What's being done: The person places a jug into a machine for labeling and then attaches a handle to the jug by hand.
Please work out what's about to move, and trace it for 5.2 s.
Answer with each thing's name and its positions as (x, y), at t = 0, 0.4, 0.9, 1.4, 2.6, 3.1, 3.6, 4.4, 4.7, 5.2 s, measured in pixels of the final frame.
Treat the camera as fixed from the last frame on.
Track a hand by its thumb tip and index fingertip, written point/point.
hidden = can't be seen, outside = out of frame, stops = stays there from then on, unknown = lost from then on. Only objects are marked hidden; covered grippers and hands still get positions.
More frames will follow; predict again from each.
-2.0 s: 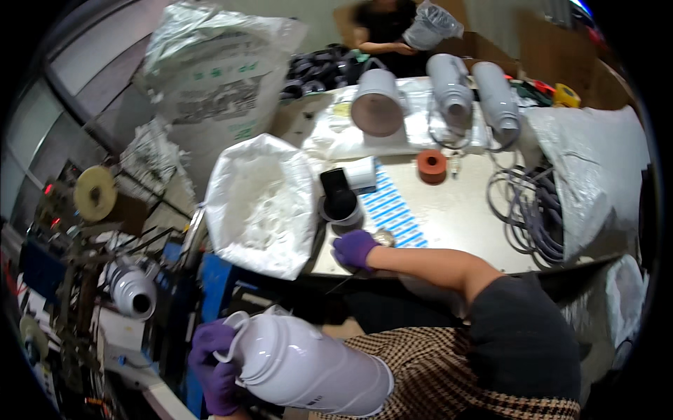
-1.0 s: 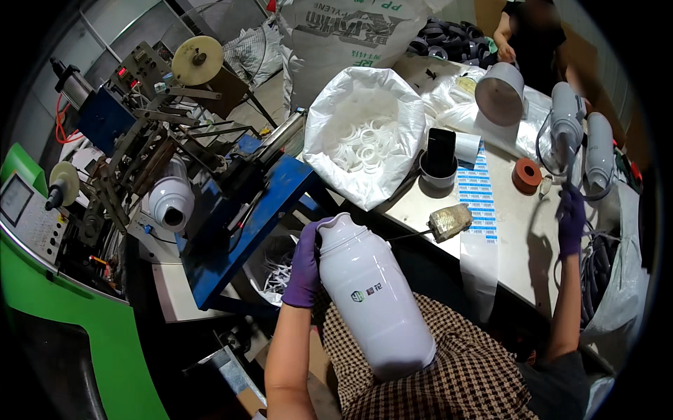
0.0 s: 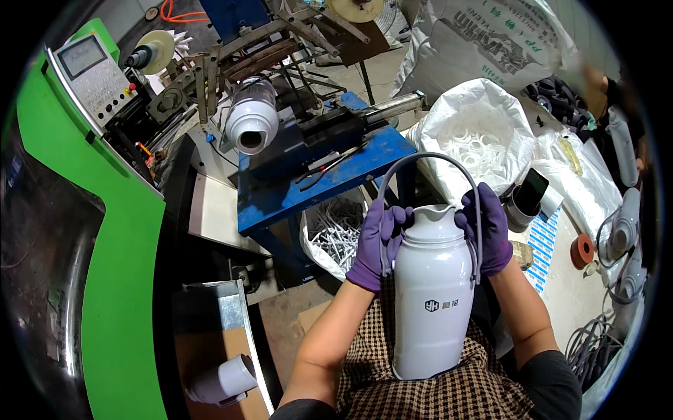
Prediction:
white plastic jug: (432, 294) (437, 300) (429, 296) (417, 299) (447, 298) hidden hidden hidden hidden hidden
white plastic jug: (222, 381) (222, 381) (222, 381) (222, 381) (222, 381) (222, 381) (218, 369) (313, 327) (290, 316) (317, 307)
gray curved jug handle: (429, 155) (468, 164) (426, 160) (403, 175) (475, 158) hidden hidden hidden hidden hidden
left hand: (373, 201)/(385, 228) (432, 224)/(424, 229) (364, 223)/(398, 218) (391, 203)/(423, 206) (413, 222)/(426, 215) (247, 379)/(254, 379) (229, 370)/(250, 370) (248, 356)/(268, 320) (211, 342)/(218, 291) (349, 323)/(327, 296)
right hand: (480, 185)/(471, 200) (468, 221)/(426, 207) (435, 234)/(411, 203) (461, 229)/(446, 224) (484, 221)/(472, 213) unknown

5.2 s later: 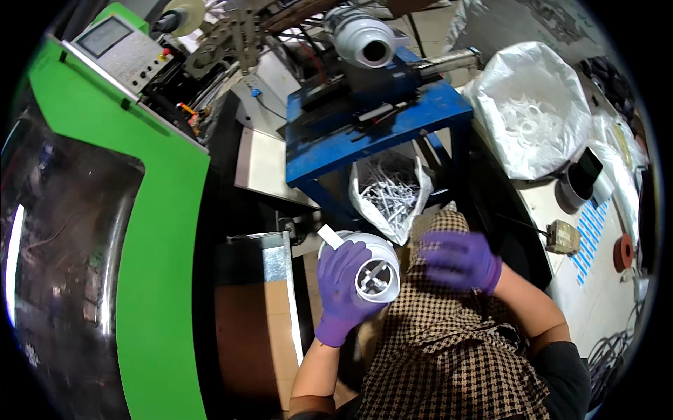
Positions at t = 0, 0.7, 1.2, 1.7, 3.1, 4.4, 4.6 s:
white plastic jug: (360, 268) (458, 218) (477, 196) (393, 160) (429, 241) (472, 225) (465, 240)
left hand: (391, 286)/(371, 255) (453, 273)/(456, 248) (455, 239)/(453, 213) (324, 219)/(276, 182) (418, 274)/(408, 241) (418, 313)/(425, 297) (410, 337)/(429, 334)
right hand: (430, 270)/(419, 251) (450, 296)/(437, 283) (447, 266)/(433, 239) (533, 137)/(532, 133) (494, 166)/(487, 159) (546, 279)/(554, 262) (572, 283)/(579, 276)

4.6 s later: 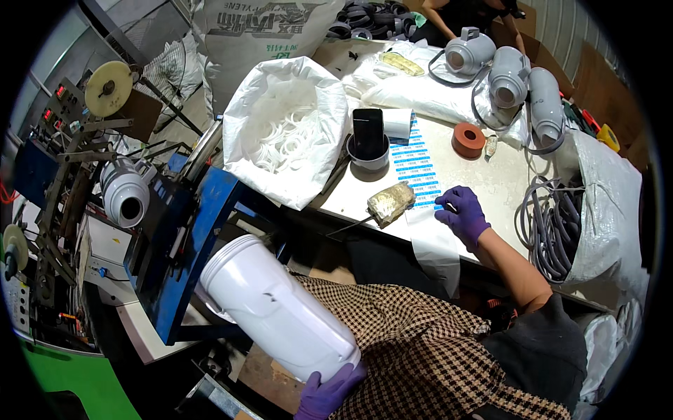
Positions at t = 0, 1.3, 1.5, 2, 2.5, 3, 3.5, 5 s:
white plastic jug: (125, 193) (125, 193) (125, 193) (275, 263) (310, 295) (310, 302) (303, 312) (315, 317)
white plastic jug: (281, 310) (227, 348) (210, 343) (113, 297) (115, 185) (111, 194) (106, 205) (106, 205)
small blue and white sticker: (432, 206) (225, 283) hidden hidden hidden hidden hidden hidden
left hand: (343, 381)/(352, 370) (303, 397)/(279, 395) (272, 402)/(245, 403) (167, 350)/(147, 350) (145, 208)/(145, 200) (238, 269)/(244, 245) (219, 255)/(229, 238) (222, 262)/(231, 231)
right hand: (438, 216)/(439, 204) (221, 274)/(206, 236) (169, 225)/(152, 200) (341, 203)/(326, 186) (293, 227)/(299, 214) (332, 189)/(331, 182) (452, 194)/(447, 175) (291, 184)/(277, 187)

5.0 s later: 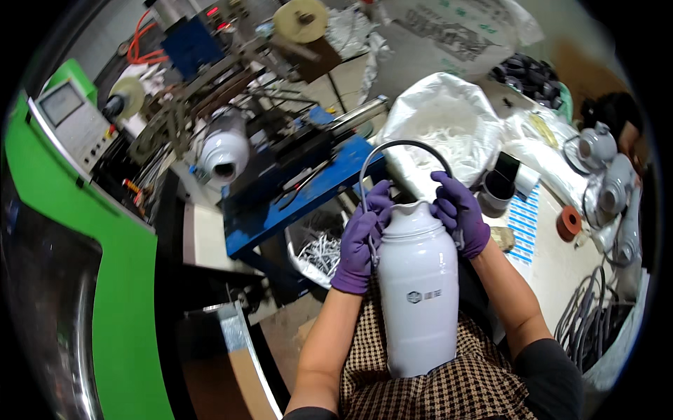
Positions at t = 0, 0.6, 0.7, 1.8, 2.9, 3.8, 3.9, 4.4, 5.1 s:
white plastic jug: (419, 291) (401, 301) (401, 301) (430, 294) (431, 294) (426, 295) (432, 297) (415, 296) (399, 304)
gray curved jug handle: (406, 143) (442, 212) (459, 243) (500, 318) (448, 207) (460, 290) (467, 311) (480, 323) (426, 213)
left hand: (365, 210)/(382, 191) (403, 257)/(399, 238) (412, 267)/(407, 248) (406, 319)/(409, 302) (406, 284)/(382, 267) (404, 306)/(383, 288) (407, 328)/(390, 305) (413, 327)/(399, 319) (398, 266)/(381, 254)
right hand: (446, 181)/(432, 178) (428, 222)/(393, 195) (420, 236)/(386, 203) (400, 244)/(356, 218) (394, 237)/(369, 227) (389, 238)/(367, 228) (395, 243)/(370, 229) (399, 240)/(375, 229) (405, 249)/(373, 232)

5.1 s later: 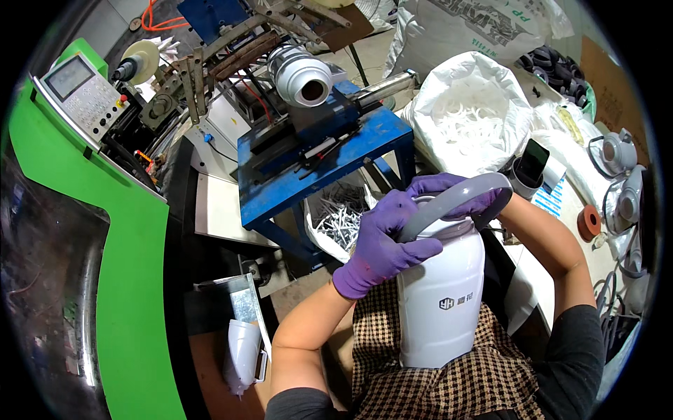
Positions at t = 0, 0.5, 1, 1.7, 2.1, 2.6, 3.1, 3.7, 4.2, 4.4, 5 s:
white plastic jug: (441, 287) (439, 285) (443, 285) (433, 277) (447, 287) (445, 289) (458, 284) (591, 99) hidden hidden hidden
gray curved jug handle: (466, 190) (464, 176) (427, 105) (426, 129) (427, 130) (424, 338) (468, 131) (613, 202) hidden hidden hidden
left hand: (434, 245)/(415, 230) (437, 229)/(419, 226) (374, 191)/(378, 215) (367, 168)/(405, 166) (388, 201)/(418, 191) (391, 195)/(425, 193) (405, 179)/(428, 179) (379, 238)/(379, 230) (308, 228)/(298, 212) (264, 320)/(256, 316) (233, 384)/(239, 383)
right hand: (440, 227)/(405, 206) (433, 220)/(408, 202) (424, 217)/(398, 204) (441, 188)/(427, 158) (440, 170)/(432, 194) (459, 283)/(452, 273) (470, 181)/(452, 174) (591, 170)/(597, 161) (551, 185)/(549, 171) (551, 219)/(547, 207) (478, 241)/(474, 236)

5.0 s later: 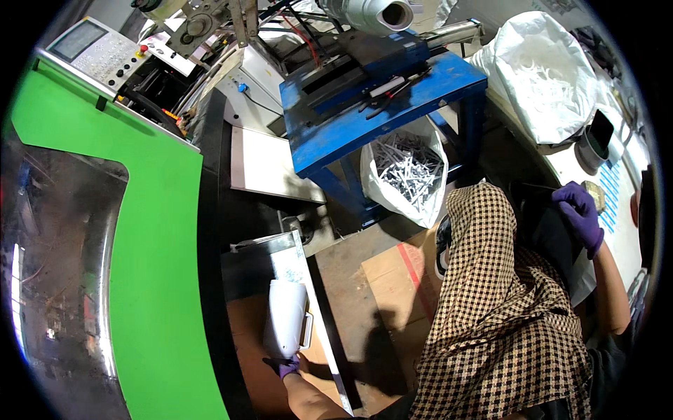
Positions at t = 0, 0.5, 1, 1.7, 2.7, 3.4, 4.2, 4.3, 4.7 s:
white plastic jug: (286, 318) (352, 315) (491, 235) (590, 183) hidden (557, 216) (611, 205) (613, 204) (611, 184)
left hand: (270, 353)/(277, 351) (334, 309)/(310, 301) (497, 271)/(487, 244) (513, 252)/(518, 219) (425, 274)/(365, 240) (483, 259)/(463, 215) (504, 257)/(500, 208) (507, 260)/(506, 214) (499, 303)/(513, 297)
right hand: (561, 206)/(557, 199) (502, 265)/(494, 249) (480, 290)/(474, 277) (500, 269)/(483, 237) (542, 101)/(542, 97) (505, 271)/(499, 254) (494, 268)/(485, 261) (499, 272)/(491, 263) (597, 227)/(598, 217)

